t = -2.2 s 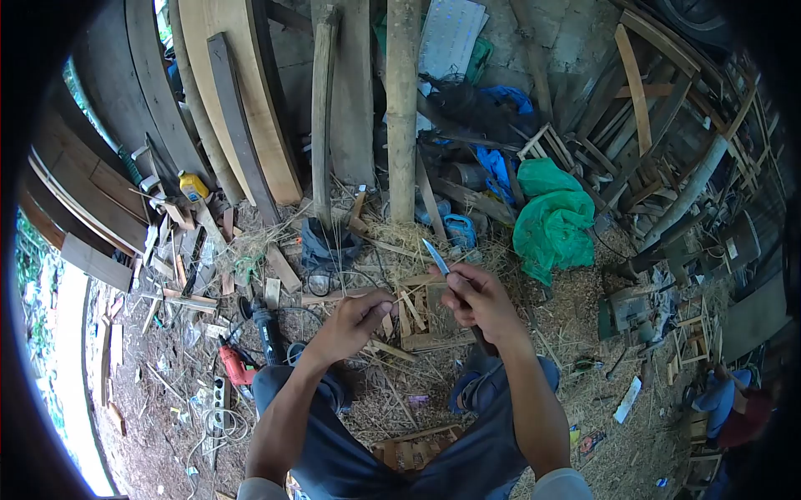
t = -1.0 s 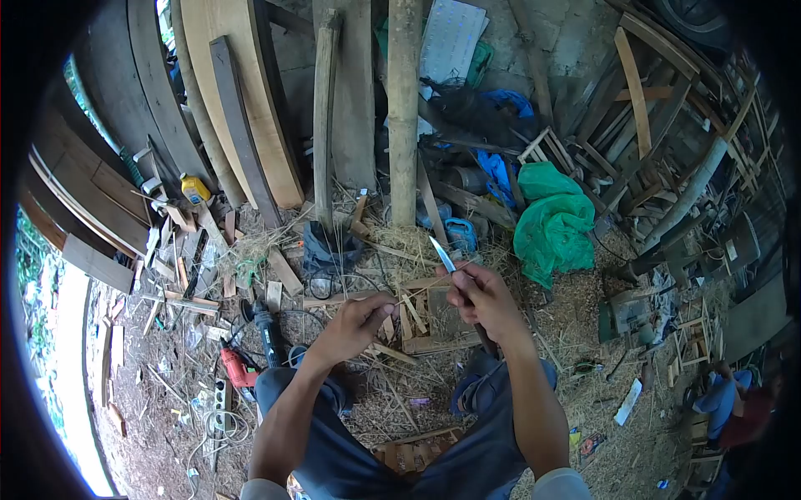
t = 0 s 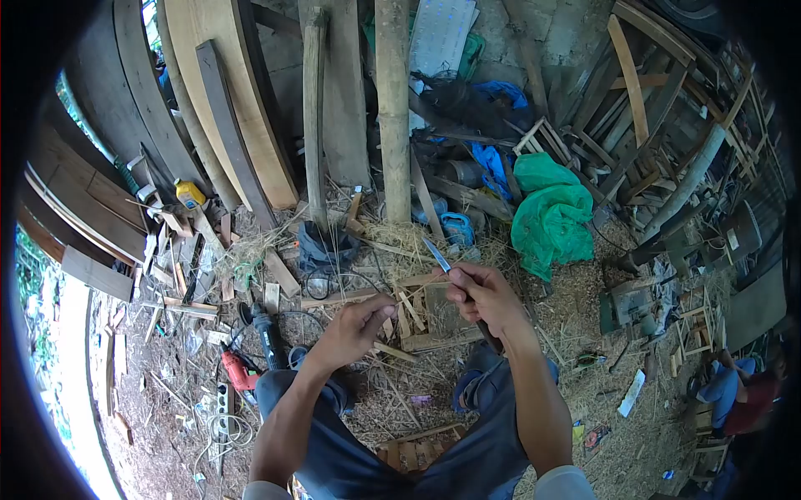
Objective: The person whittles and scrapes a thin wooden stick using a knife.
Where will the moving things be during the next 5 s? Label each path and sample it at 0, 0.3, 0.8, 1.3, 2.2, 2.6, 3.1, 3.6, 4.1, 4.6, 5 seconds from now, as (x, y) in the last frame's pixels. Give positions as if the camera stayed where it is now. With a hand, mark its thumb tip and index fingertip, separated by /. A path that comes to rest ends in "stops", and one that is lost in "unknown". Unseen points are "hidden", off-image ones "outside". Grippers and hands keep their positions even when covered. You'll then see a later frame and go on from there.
knife with dark handle: (461, 292) (477, 280) (459, 289) (486, 282) (468, 292) (451, 294) (452, 297) (434, 302) (485, 276) (526, 269) (424, 311)
thin wooden stick: (433, 284) (433, 279) (428, 282) (420, 273) (426, 275) (437, 275) (424, 271) (445, 262) (442, 272) (420, 271) (453, 261)
left hand: (388, 312)/(389, 312) (388, 313)/(388, 309) (386, 311)/(390, 303) (369, 303)/(373, 298) (376, 302)/(380, 297) (387, 305)/(392, 298) (377, 300)/(381, 295) (391, 301)/(391, 298) (385, 307)/(387, 305) (356, 300)/(357, 299) (399, 299)/(399, 295)
right hand: (452, 272)/(436, 271) (470, 257)/(454, 258) (452, 267)/(437, 272) (486, 259)/(471, 254) (467, 268)/(455, 266) (442, 274)/(428, 279) (447, 272)/(433, 273) (429, 281)/(412, 281) (480, 251)/(463, 253) (528, 246)/(513, 246) (416, 288)/(403, 285)

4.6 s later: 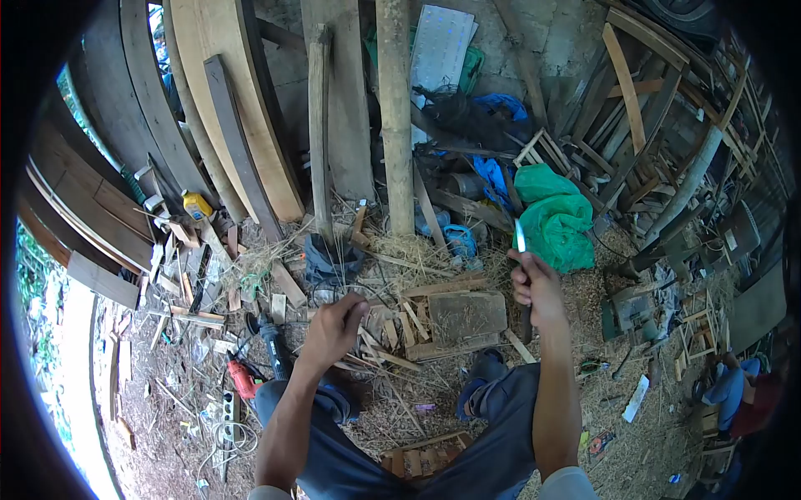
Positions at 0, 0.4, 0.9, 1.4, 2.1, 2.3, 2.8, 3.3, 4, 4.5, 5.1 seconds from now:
knife with dark handle: (524, 276) (427, 317) (497, 280) (423, 322) (444, 312) (500, 274) (476, 291) (493, 292) (478, 281) (470, 287) (448, 302)
thin wooden stick: (423, 280) (454, 270) (437, 285) (443, 273) (442, 276) (436, 287) (430, 288) (409, 276) (437, 284) (418, 267) (402, 234)
left hand: (362, 308)/(363, 306) (403, 306)/(403, 303) (383, 317)/(384, 319) (402, 312)/(403, 315) (395, 315)/(398, 315) (379, 323)/(383, 320) (381, 315)/(382, 315) (357, 299)/(357, 298) (396, 311)/(398, 303) (380, 292)/(379, 289) (377, 288)/(379, 288)
right hand: (526, 254)/(511, 255) (419, 296)/(407, 293) (491, 259)/(475, 264) (414, 302)/(403, 309) (431, 285)/(422, 292) (498, 248)/(483, 254) (470, 266)/(455, 267) (476, 275)/(473, 280) (469, 260)/(459, 269) (470, 265)/(458, 257) (447, 274)/(435, 262)

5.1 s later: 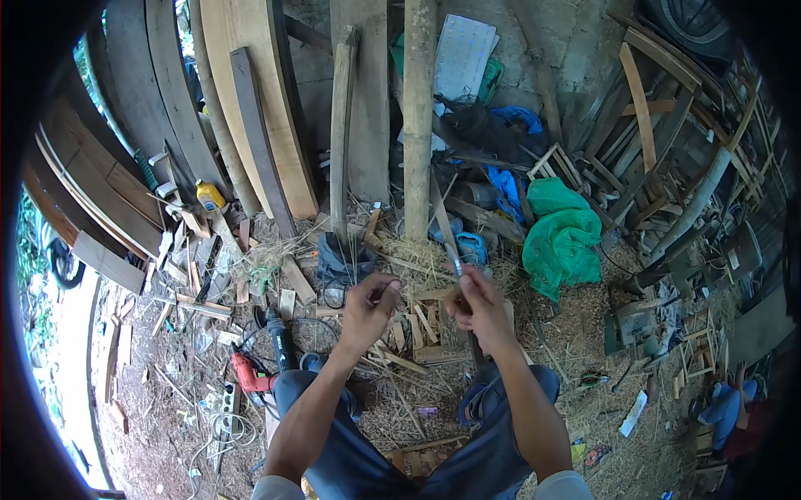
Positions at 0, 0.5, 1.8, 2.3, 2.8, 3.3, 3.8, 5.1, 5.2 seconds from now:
knife with dark handle: (466, 302) (441, 316) (450, 314) (448, 320) (472, 304) (508, 292) (472, 306) (477, 304) (465, 308)
thin wooden stick: (425, 235) (425, 307) (434, 302) (433, 304) (444, 300) (452, 294) (435, 295) (441, 301) (440, 301)
left hand: (398, 286)/(400, 286) (417, 307)/(417, 302) (423, 311)/(424, 303) (420, 320)/(422, 305) (417, 317)/(420, 311) (405, 318)/(403, 316) (399, 304)/(395, 303) (417, 316)/(413, 313) (427, 315)/(425, 311)
right hand: (467, 276)/(455, 264) (435, 299)/(422, 296) (442, 295)/(434, 300) (439, 302)/(430, 304) (465, 284)/(452, 289) (504, 269)/(490, 274) (470, 284)/(455, 279) (470, 284)/(464, 291) (458, 289)/(453, 295)

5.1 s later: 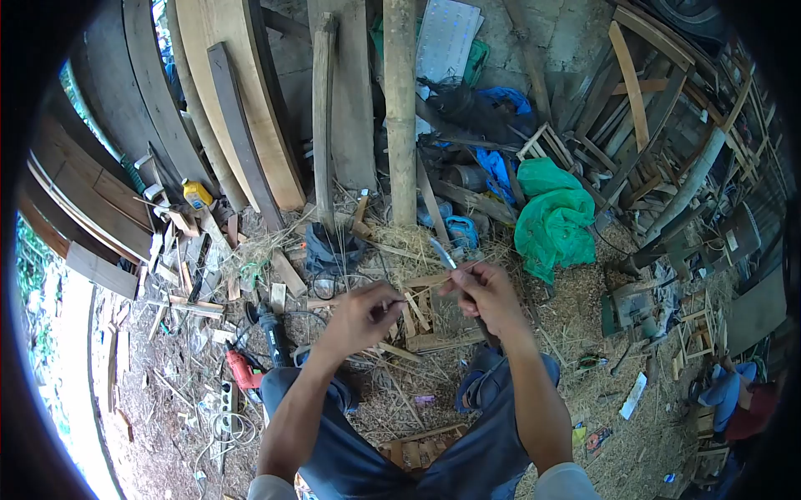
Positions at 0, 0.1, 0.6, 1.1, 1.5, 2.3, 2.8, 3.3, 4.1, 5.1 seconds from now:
knife with dark handle: (464, 291) (452, 295) (476, 285) (462, 295) (489, 277) (493, 274) (451, 296) (499, 275) (462, 289) (503, 275)
thin wooden stick: (427, 289) (426, 289) (441, 283) (434, 284) (444, 275) (440, 273) (426, 284) (438, 275) (427, 281) (435, 280)
left hand: (402, 306)/(398, 303) (412, 305)/(410, 300) (413, 304)/(411, 300) (403, 295)/(405, 292) (405, 298)/(407, 295) (401, 293)/(397, 288) (403, 299)/(407, 288) (386, 299)/(391, 296) (401, 300)/(400, 295) (377, 305)/(376, 300)
right hand: (456, 270)/(451, 277) (444, 276)/(439, 283) (467, 266)/(462, 272) (454, 272)/(442, 265) (482, 255)/(470, 258) (496, 245)/(476, 245) (445, 274)/(431, 278) (497, 251)/(484, 253) (453, 267)/(443, 269) (503, 249)/(492, 252)

